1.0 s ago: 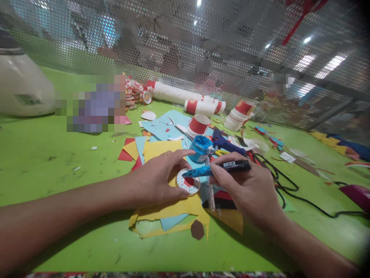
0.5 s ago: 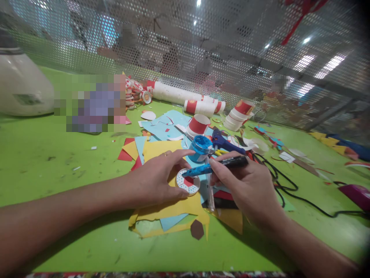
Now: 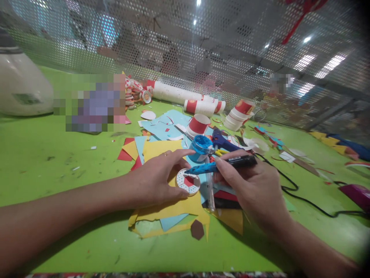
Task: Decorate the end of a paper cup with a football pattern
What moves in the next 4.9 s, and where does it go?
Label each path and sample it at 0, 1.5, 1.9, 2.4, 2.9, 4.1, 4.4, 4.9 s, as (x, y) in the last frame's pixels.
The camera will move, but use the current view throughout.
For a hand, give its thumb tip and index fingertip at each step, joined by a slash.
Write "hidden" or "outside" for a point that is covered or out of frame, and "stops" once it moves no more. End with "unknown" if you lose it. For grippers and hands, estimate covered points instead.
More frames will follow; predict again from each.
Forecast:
black marker with blue paint-covered tip: (220, 166) (217, 175) (225, 171) (220, 171) (218, 168) (222, 167) (221, 168) (220, 171)
right hand: (216, 160)/(217, 167) (210, 176)/(210, 176) (218, 167)/(220, 170) (213, 169)/(215, 170) (209, 166)/(214, 171) (215, 163)/(218, 167) (213, 164)/(216, 167) (210, 168)/(215, 173)

